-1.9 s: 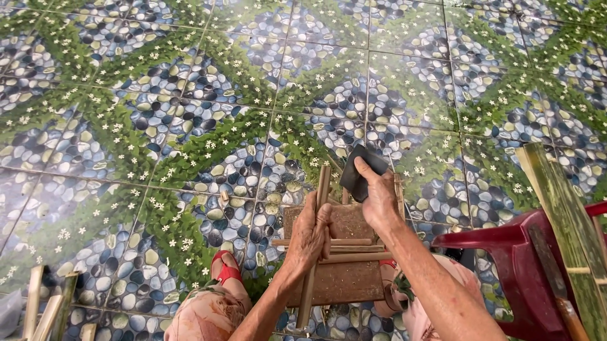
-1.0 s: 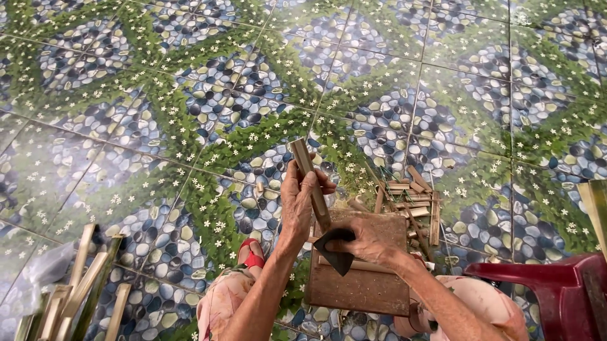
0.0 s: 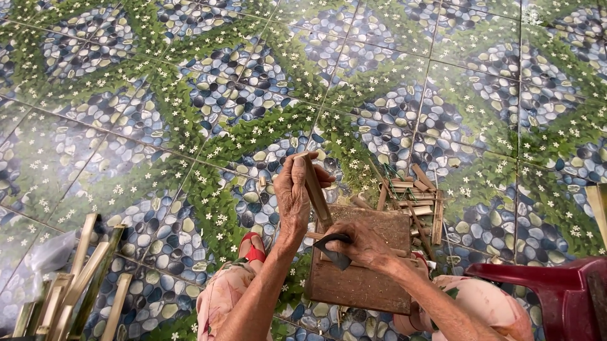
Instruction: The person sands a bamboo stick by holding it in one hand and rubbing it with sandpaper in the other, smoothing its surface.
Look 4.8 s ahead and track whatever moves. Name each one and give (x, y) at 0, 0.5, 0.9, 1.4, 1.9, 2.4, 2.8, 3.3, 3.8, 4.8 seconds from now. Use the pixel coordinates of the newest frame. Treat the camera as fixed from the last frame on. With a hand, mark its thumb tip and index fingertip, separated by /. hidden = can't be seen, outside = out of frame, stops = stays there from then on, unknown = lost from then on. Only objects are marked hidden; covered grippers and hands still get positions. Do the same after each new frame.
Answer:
flat bamboo stick: (317, 197) (319, 193) (319, 194) (332, 181) (351, 207) (366, 231) (366, 239) (366, 244) (372, 243) (380, 254)
dark folded sandpaper: (334, 249) (334, 245) (333, 245) (345, 239) (414, 180) (411, 180) (412, 181) (412, 185) (407, 186) (420, 185)
left hand: (296, 159)/(315, 156) (299, 158)/(317, 148) (300, 158)/(316, 154) (325, 171)/(337, 155) (361, 197)/(364, 191) (384, 217)/(388, 210) (385, 220)/(391, 214) (385, 224)/(392, 218) (389, 224)/(396, 219) (398, 235)/(405, 229)
right hand: (324, 244)/(331, 250) (324, 243)/(330, 250) (326, 242)/(330, 248) (337, 236)/(336, 233) (402, 173)/(408, 165) (394, 170)/(407, 160) (395, 168)/(405, 164) (394, 174)/(407, 167) (391, 173)/(404, 170) (412, 170)/(419, 167)

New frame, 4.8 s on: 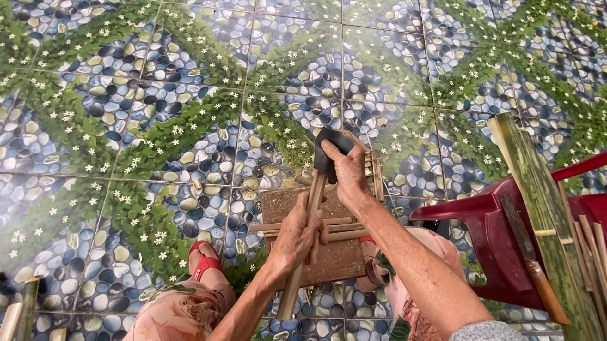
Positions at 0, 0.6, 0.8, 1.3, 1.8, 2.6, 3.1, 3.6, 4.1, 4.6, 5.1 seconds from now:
flat bamboo stick: (305, 232) (296, 230) (294, 228) (295, 227) (294, 231) (288, 210) (285, 207) (281, 206) (279, 209) (282, 203) (269, 192)
dark folded sandpaper: (330, 153) (344, 146) (326, 158) (320, 163) (340, 148) (327, 159) (327, 156) (327, 154) (325, 156) (340, 147) (317, 159)
left hand: (317, 208)/(323, 200) (307, 201)/(314, 191) (305, 201)/(311, 189) (306, 200)/(313, 189) (304, 199)/(317, 196) (303, 198)/(298, 187) (292, 197)/(297, 194) (290, 195)/(290, 187) (292, 194)/(291, 185) (295, 193)/(293, 192) (283, 185)/(279, 185)
right hand: (320, 139)/(326, 135) (336, 133)/(343, 128) (310, 148)/(321, 134) (303, 153)/(312, 141) (332, 135)/(339, 126) (315, 146)/(323, 136) (314, 143)/(322, 136) (310, 143)/(318, 129) (308, 144)/(316, 126) (337, 127)/(344, 127) (307, 155)/(313, 145)

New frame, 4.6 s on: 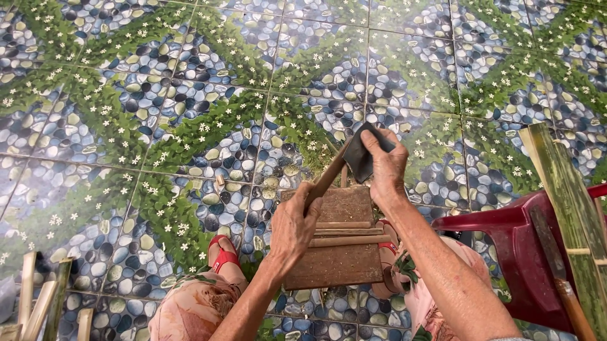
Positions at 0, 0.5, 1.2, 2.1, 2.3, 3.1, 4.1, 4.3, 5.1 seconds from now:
flat bamboo stick: (305, 204) (293, 193) (268, 171) (261, 187) (256, 189) (260, 188) (281, 182) (280, 187) (286, 200)
dark folded sandpaper: (365, 152) (341, 162) (296, 232) (295, 244) (293, 245) (289, 234) (301, 216) (319, 182) (341, 158)
left hand: (319, 194)/(317, 194) (307, 187)/(303, 186) (264, 167)/(274, 156) (249, 158)/(249, 145) (243, 154)/(237, 151) (212, 153)/(246, 153) (272, 162)/(280, 156) (284, 167)/(290, 161) (301, 180)/(307, 172)
right hand: (364, 132)/(371, 132) (332, 158)/(338, 148) (280, 232)/(280, 227) (282, 250)/(281, 241) (281, 254)/(279, 246) (280, 237)/(284, 235) (287, 211)/(294, 212) (313, 182)/(316, 183) (335, 147)/(339, 144)

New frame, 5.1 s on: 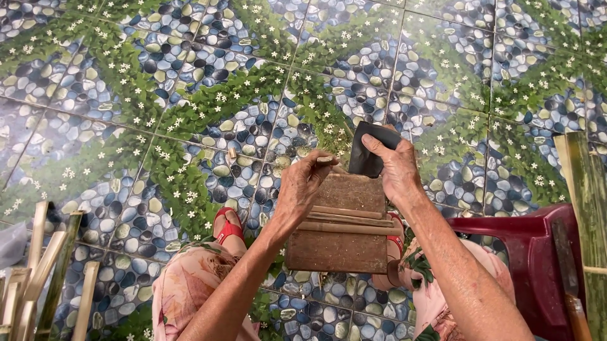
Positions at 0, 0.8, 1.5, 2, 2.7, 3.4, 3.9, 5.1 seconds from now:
flat bamboo stick: (311, 185) (309, 191) (299, 184) (290, 187) (293, 189) (292, 195) (299, 195) (300, 189)
dark folded sandpaper: (371, 149) (368, 156) (374, 153) (376, 160) (374, 160) (374, 160) (393, 143) (375, 162)
left hand: (329, 166)/(336, 159) (334, 169)/(336, 168) (331, 171)/(324, 165) (329, 180)/(323, 167) (332, 182)/(326, 172) (335, 185)/(327, 174) (340, 191)/(331, 171) (329, 174)/(319, 198)
right hand: (367, 136)/(371, 134) (356, 142)/(361, 136) (367, 139)/(370, 135) (361, 149)/(367, 145) (364, 153)/(367, 148) (359, 150)/(366, 146) (391, 128)/(397, 124) (363, 150)/(364, 143)

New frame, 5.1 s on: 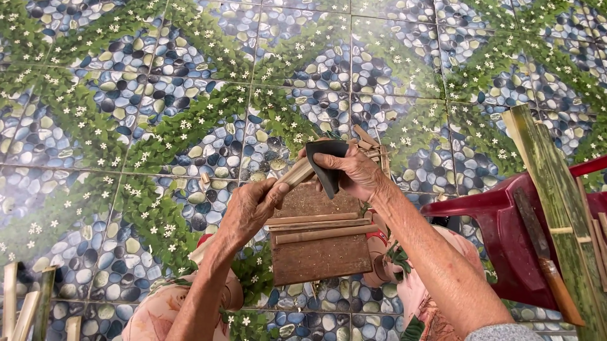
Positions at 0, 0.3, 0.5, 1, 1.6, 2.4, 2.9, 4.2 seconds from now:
flat bamboo stick: (258, 204) (256, 208) (254, 208) (259, 207) (280, 204) (286, 194) (245, 191) (257, 194)
dark folded sandpaper: (326, 165) (324, 163) (320, 162) (329, 150) (343, 141) (346, 139) (333, 154) (321, 159)
left hand: (285, 184)/(279, 209) (287, 181)/(280, 204) (284, 182)/(278, 205) (285, 178)/(281, 203) (296, 191)/(296, 191) (301, 193)/(295, 185) (273, 178)/(271, 145) (262, 166)/(278, 154)
right hand: (314, 155)/(313, 149) (312, 151)/(313, 149) (306, 155)/(309, 150) (316, 138)/(320, 134) (332, 130)/(340, 123) (334, 131)/(341, 124) (319, 146)/(324, 139) (308, 151)/(312, 144)

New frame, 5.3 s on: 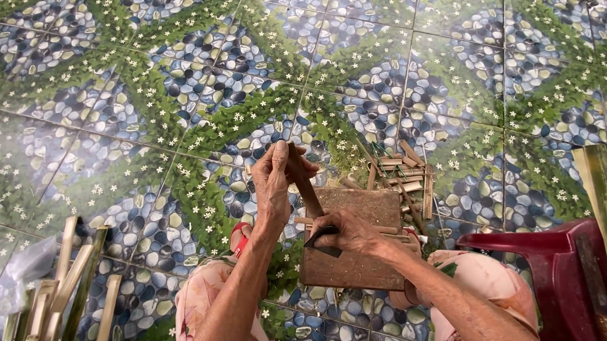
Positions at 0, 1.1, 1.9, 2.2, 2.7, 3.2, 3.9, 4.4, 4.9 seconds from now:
flat bamboo stick: (306, 189) (305, 214) (304, 215) (305, 218) (302, 222) (312, 212) (297, 178) (306, 183) (303, 179)
dark folded sandpaper: (323, 241) (379, 179) (373, 179) (373, 174) (369, 179) (397, 159) (328, 244) (322, 244) (347, 209)
left hand: (279, 145)/(300, 153) (343, 191)/(340, 192) (343, 197)/(343, 196) (348, 199)/(347, 198) (345, 194)/(345, 194) (348, 188)/(349, 190) (282, 147)/(276, 133) (269, 138)/(290, 149) (305, 153)/(309, 158)
right hand: (312, 246)/(313, 241) (365, 172)/(362, 160) (355, 171)/(362, 165) (358, 163)/(365, 160) (350, 172)/(358, 165) (393, 146)/(397, 146) (314, 243)/(313, 233) (313, 241)/(313, 237) (333, 208)/(330, 198)

